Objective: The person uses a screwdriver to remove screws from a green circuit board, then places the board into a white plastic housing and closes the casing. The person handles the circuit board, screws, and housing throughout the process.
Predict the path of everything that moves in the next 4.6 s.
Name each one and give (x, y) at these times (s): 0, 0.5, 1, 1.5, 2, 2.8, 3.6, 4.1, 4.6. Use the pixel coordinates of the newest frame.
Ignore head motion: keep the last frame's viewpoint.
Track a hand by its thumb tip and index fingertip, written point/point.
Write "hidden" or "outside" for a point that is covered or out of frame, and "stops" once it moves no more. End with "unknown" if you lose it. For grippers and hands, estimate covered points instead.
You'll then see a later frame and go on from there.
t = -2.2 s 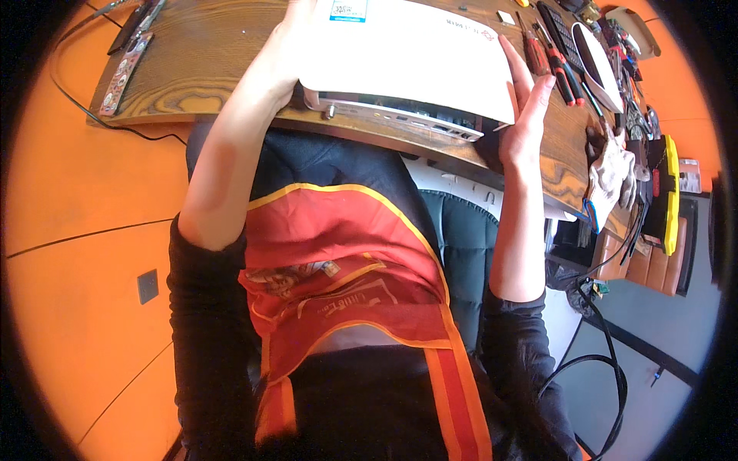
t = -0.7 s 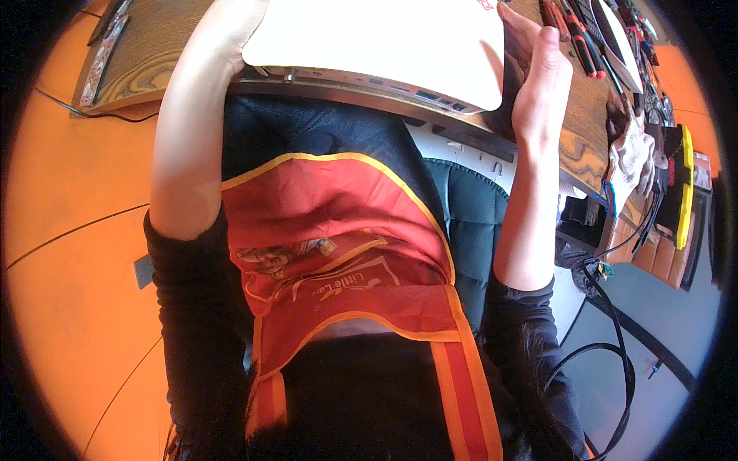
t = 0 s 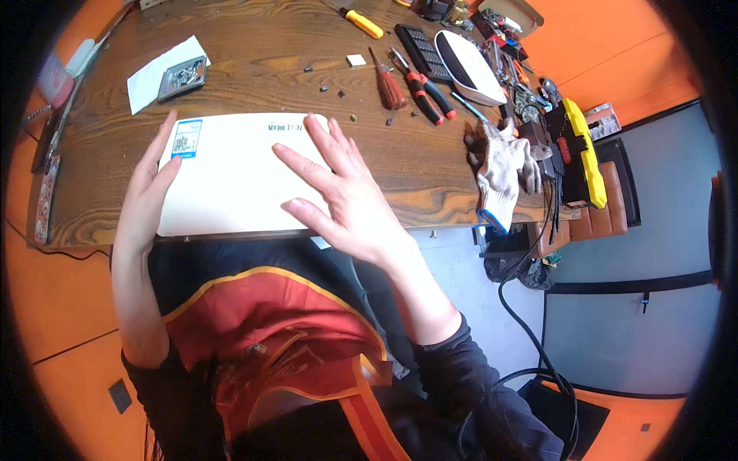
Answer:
white casing cover with blue label: (244, 175) (242, 174) (247, 169) (255, 166) (260, 162) (288, 213) (306, 220) (329, 144) (339, 89)
white vented housing base with circuit board: (252, 228) (256, 233) (271, 216) (274, 207) (276, 208) hidden hidden (273, 196) (277, 103)
left hand: (176, 156)/(176, 117) (156, 169)/(152, 134) (187, 182)/(175, 150) (193, 172)/(195, 154) (190, 178)/(192, 160) (262, 268)/(261, 247) (239, 255)/(262, 214) (200, 138)/(273, 112) (233, 53)/(280, 53)
right hand: (291, 203)/(286, 147) (320, 186)/(311, 116) (241, 180)/(215, 130) (237, 139)/(215, 77) (274, 111)/(278, 49) (357, 272)/(256, 195) (369, 281)/(300, 218) (370, 245)/(308, 133) (351, 170)/(329, 71)

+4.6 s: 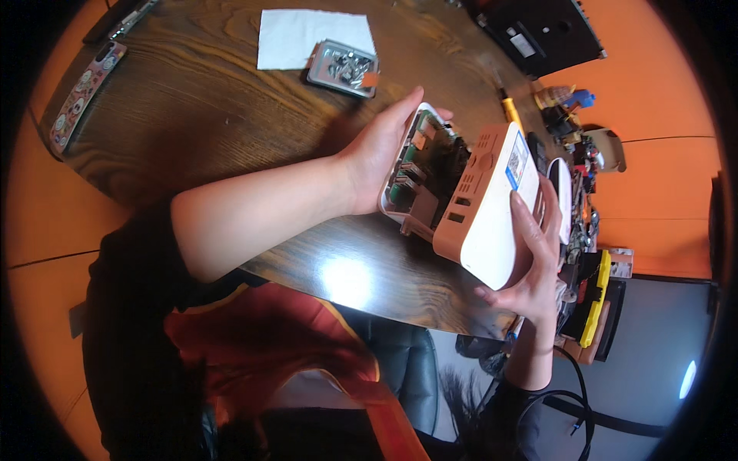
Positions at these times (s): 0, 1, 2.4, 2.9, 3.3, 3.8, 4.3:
white casing cover with blue label: (490, 205) (443, 175) (460, 193) (461, 194) (463, 220) (449, 293) (416, 325)
white vented housing base with circuit board: (424, 171) (411, 228) (433, 248) (445, 252) (455, 254) (469, 258) (435, 270)
left hand: (420, 90)/(455, 121) (415, 90)/(460, 131) (409, 119)/(424, 128) (427, 124)/(426, 121) (450, 176)/(439, 136) (402, 266)/(429, 223) (373, 298)/(392, 299)
right hand: (471, 294)/(505, 199) (451, 270)/(465, 167) (573, 249)/(555, 203) (502, 270)/(510, 232) (508, 267)/(524, 233) (485, 319)/(518, 295) (462, 305)/(488, 295)

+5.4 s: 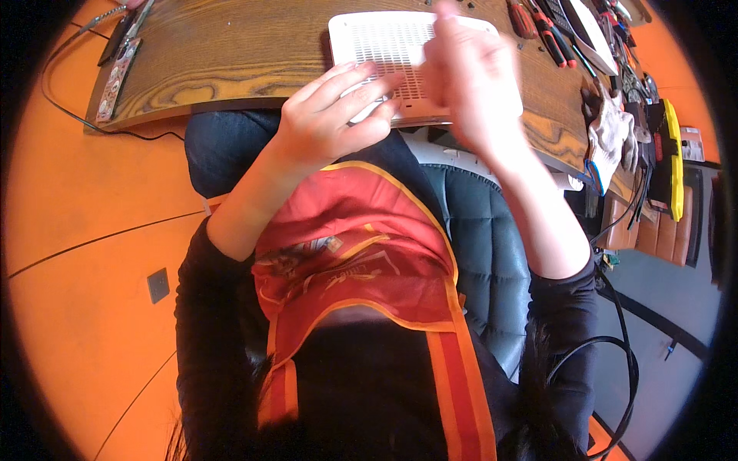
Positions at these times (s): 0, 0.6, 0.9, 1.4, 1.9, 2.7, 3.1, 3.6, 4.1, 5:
white casing cover with blue label: (421, 121) (406, 61) (408, 55) (403, 73) hidden hidden hidden hidden hidden hidden
white vented housing base with circuit board: (409, 60) (396, 24) (403, 25) (399, 39) (393, 84) (385, 91) (390, 73) (403, 40) (403, 40) (391, 44)
red-handled screwdriver: (520, 17) (520, 17) (520, 17) (520, 17) (520, 17) (520, 17) (514, 10) (598, 28) (594, 23) outside
left hand: (380, 106)/(378, 112) (355, 75)/(343, 36) (360, 67)/(357, 20) (364, 87)/(364, 56) (366, 137)/(370, 138) (350, 139)/(359, 134) (354, 118)/(361, 102) (404, 4)/outside outside (459, 136)/(476, 84)
right hand: (451, 2)/(440, 62) (496, 103)/(516, 30) (494, 83)/(491, 33) (489, 102)/(494, 57) (521, 105)/(518, 123) (516, 45)/(520, 48) (511, 23)/(518, 11) (608, 38)/(588, 20) (601, 39)/(581, 21) (552, 14)/(543, 5)

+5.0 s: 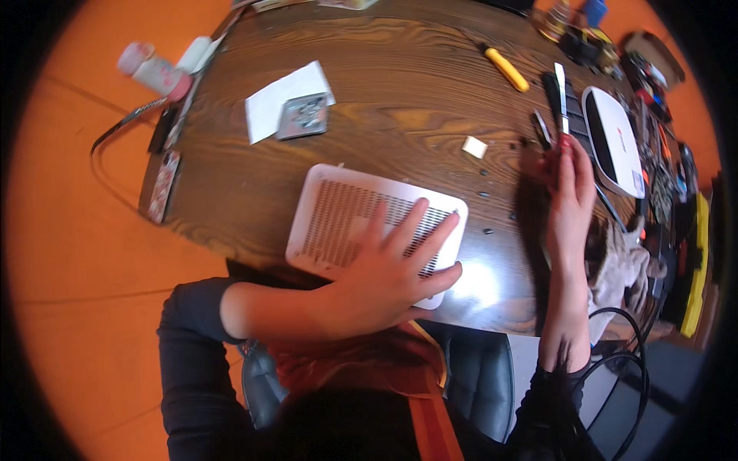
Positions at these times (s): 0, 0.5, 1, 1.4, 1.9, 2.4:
white vented housing base with circuit board: (371, 234) (284, 201) stops
red-handled screwdriver: (564, 144) (588, 165) (598, 176) stops
red and black pliers: (543, 138) (543, 138) (565, 159) (573, 155) (587, 170) (587, 170)
small cream square pad: (474, 148) (474, 148) (474, 148) (474, 145) (510, 149) (510, 149)
left hand: (427, 313)/(453, 265) (342, 274)/(357, 236) (437, 269)/(437, 213) (495, 199)/(477, 146) (496, 194)/(483, 146) (483, 170)/(463, 133)
right hand: (567, 150)/(561, 133) (596, 176)/(599, 160) (548, 173)/(545, 146) (556, 134)/(553, 109) (546, 117)/(539, 102) (541, 111)/(536, 95)

